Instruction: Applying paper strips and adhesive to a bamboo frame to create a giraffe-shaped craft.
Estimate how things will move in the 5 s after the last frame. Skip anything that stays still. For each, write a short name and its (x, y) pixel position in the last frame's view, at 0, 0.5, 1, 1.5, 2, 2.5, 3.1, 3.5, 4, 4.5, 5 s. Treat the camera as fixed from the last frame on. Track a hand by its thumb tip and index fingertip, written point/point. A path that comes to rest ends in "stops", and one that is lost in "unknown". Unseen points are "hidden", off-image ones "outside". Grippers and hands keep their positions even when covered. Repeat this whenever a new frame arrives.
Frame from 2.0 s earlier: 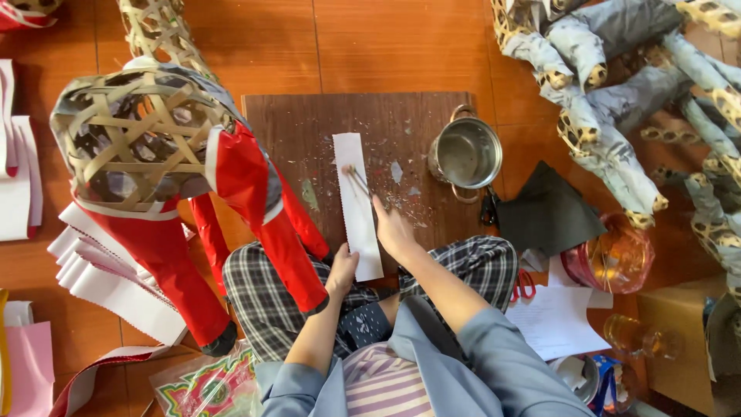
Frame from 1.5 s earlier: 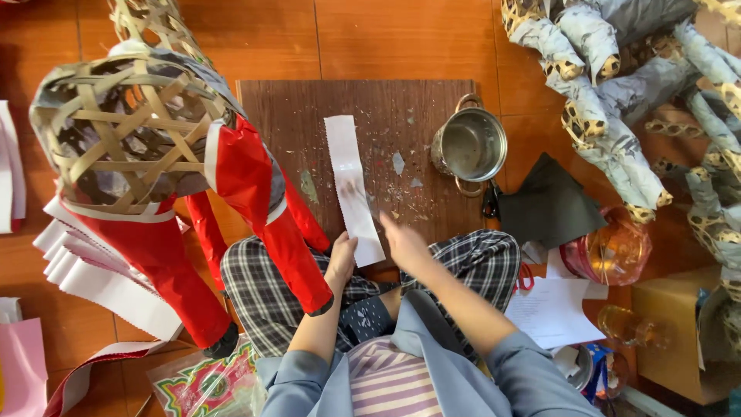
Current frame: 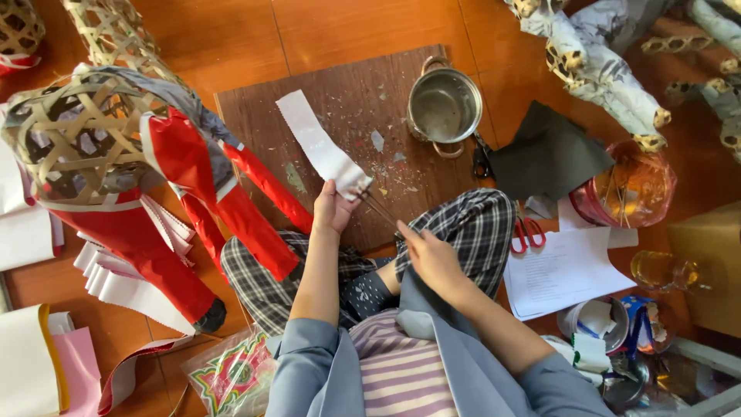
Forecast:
bamboo animal frame with red legs: (113, 156) (113, 156) (113, 156) (113, 156) (113, 156) (113, 156) (113, 156) (158, 153) (165, 152) (154, 161) (141, 152)
red and white paper strip: (321, 145) (322, 149) (321, 146) (321, 149) (340, 157) (281, 173) (162, 231) (181, 218) (193, 196) (187, 213) (189, 196)
thin glue brush: (382, 211) (447, 123) (395, 181) (430, 149) (454, 130) stops
left hand: (330, 180)/(341, 171) (327, 180)/(337, 170) (327, 174)/(337, 164) (321, 174)/(331, 161) (329, 170)/(334, 152) (228, 188)/(240, 170) (190, 214)/(199, 193) (212, 209)/(234, 197) (203, 215)/(211, 192) (183, 225)/(185, 193) (193, 205)/(191, 188)
right hand: (408, 251)/(397, 226) (457, 141)/(456, 133) (425, 218)/(420, 199) (450, 195)/(444, 175) (378, 175)/(370, 173) (299, 179)/(294, 175) (173, 219)/(189, 216) (176, 217)/(200, 212) (219, 227)/(193, 222) (207, 234)/(224, 208) (246, 184)/(233, 173)

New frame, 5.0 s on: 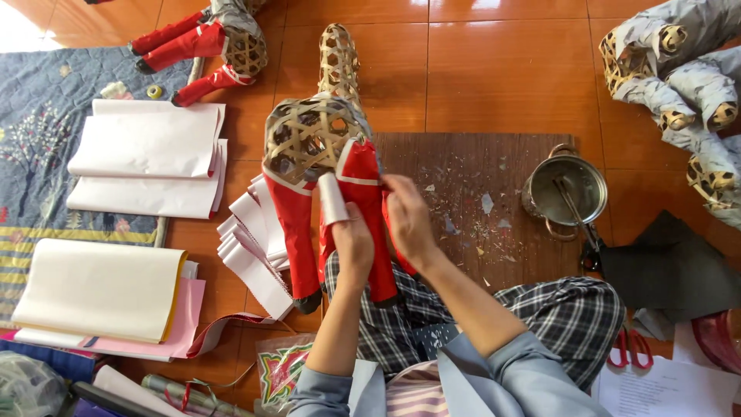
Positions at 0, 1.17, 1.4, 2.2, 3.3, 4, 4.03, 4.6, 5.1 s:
bamboo animal frame with red legs: (322, 156) (327, 161) (328, 158) (325, 159) (323, 153) (326, 159) (326, 159) (306, 163) (305, 163)
red and white paper strip: (345, 195) (364, 179) (362, 177) (359, 178) (368, 174) (361, 170) (361, 170) (346, 174) (351, 174)
thin glue brush: (575, 211) (575, 211) (575, 211) (575, 211) (575, 211) (558, 200) (555, 199) (513, 209) (383, 219)
left hand: (343, 202)/(342, 192) (388, 217)/(377, 188) (386, 216)/(374, 188) (385, 221)/(372, 192) (287, 235)/(253, 219) (320, 230)/(315, 212) (322, 228)/(317, 211) (343, 216)/(345, 195) (364, 198)/(370, 171)
right hand: (394, 194)/(383, 185) (384, 165)/(378, 171) (379, 163)/(383, 163) (373, 162)/(364, 151) (400, 162)/(394, 139) (564, 225)/(564, 220) (563, 225)/(563, 220) (528, 252)/(518, 235) (397, 249)/(396, 242)

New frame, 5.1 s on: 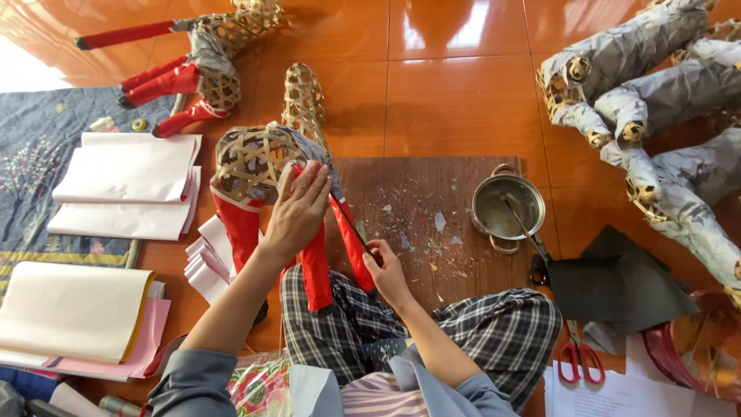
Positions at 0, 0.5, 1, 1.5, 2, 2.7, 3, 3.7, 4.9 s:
bamboo animal frame with red legs: (272, 171) (269, 174) (270, 174) (277, 171) (293, 184) (302, 181) (296, 182) (289, 187) (296, 173)
red and white paper strip: (310, 179) (315, 180) (321, 181) (321, 189) (322, 201) (315, 212) (313, 205) (311, 208) hidden
thin glue brush: (351, 226) (348, 226) (379, 215) (526, 220) (537, 222) stops
left hand: (323, 201)/(328, 177) (317, 200)/(329, 176) (318, 200)/(330, 174) (321, 237)/(285, 211) (318, 229)/(321, 212) (322, 237)/(341, 231) (332, 231)/(345, 231) (329, 232)/(339, 222) (274, 276)/(284, 257)
right hand: (365, 254)/(364, 249) (367, 250)/(358, 251) (398, 250)/(391, 246) (533, 251)/(544, 240) (349, 190)/(345, 187) (343, 181)/(341, 183) (335, 173)/(343, 165) (322, 172)/(323, 178) (328, 274)/(349, 225)

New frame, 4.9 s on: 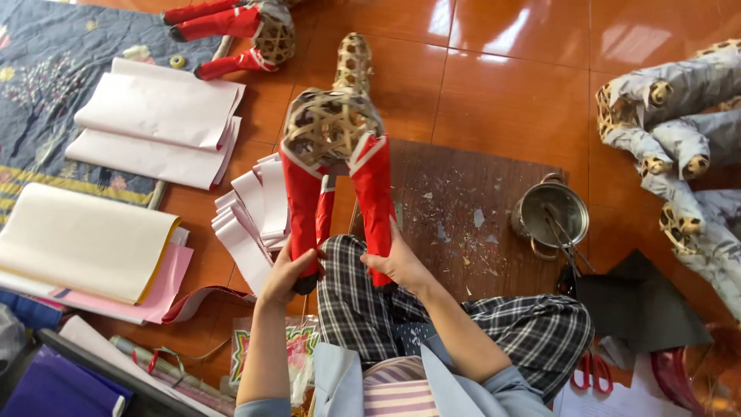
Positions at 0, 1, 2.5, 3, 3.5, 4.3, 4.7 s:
bamboo animal frame with red legs: (333, 145) (388, 70) (336, 23) stops
bamboo animal frame wrapped in gray paper: (671, 87) (671, 87) (671, 87) (655, 73) (473, 84) (428, 143) (447, 149)
left hand: (301, 245)/(309, 227) (388, 232)/(370, 179) unknown
right hand: (360, 253)/(382, 208) (374, 225)/(362, 200) (615, 166)/(623, 172) (595, 134)/(599, 144) (484, 170)/(500, 167) (441, 218)/(433, 216) (444, 224)/(450, 216)

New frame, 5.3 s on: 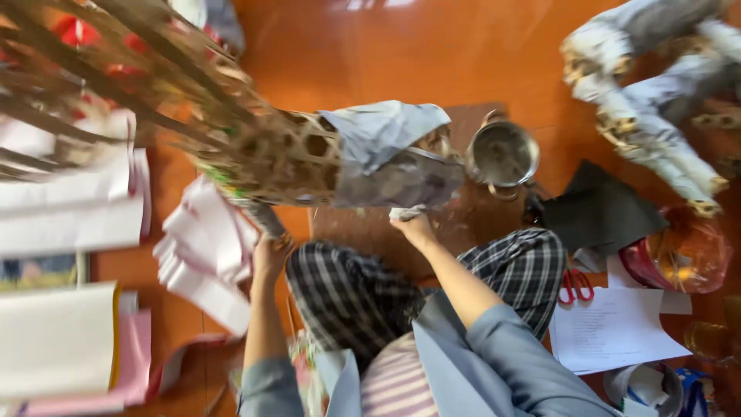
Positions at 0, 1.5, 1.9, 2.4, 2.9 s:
bamboo animal frame wrapped in gray paper: (365, 156) (352, 151) (337, 124) (355, 147) (351, 141)
left hand: (292, 240)/(281, 234) (295, 248)/(283, 239) (276, 251)/(258, 238) (304, 243)/(285, 223) (358, 249)/(360, 246)
right hand: (390, 221)/(395, 215) (386, 214)/(390, 208) (384, 228)/(390, 210) (377, 244)/(376, 245) (378, 249)/(370, 246)

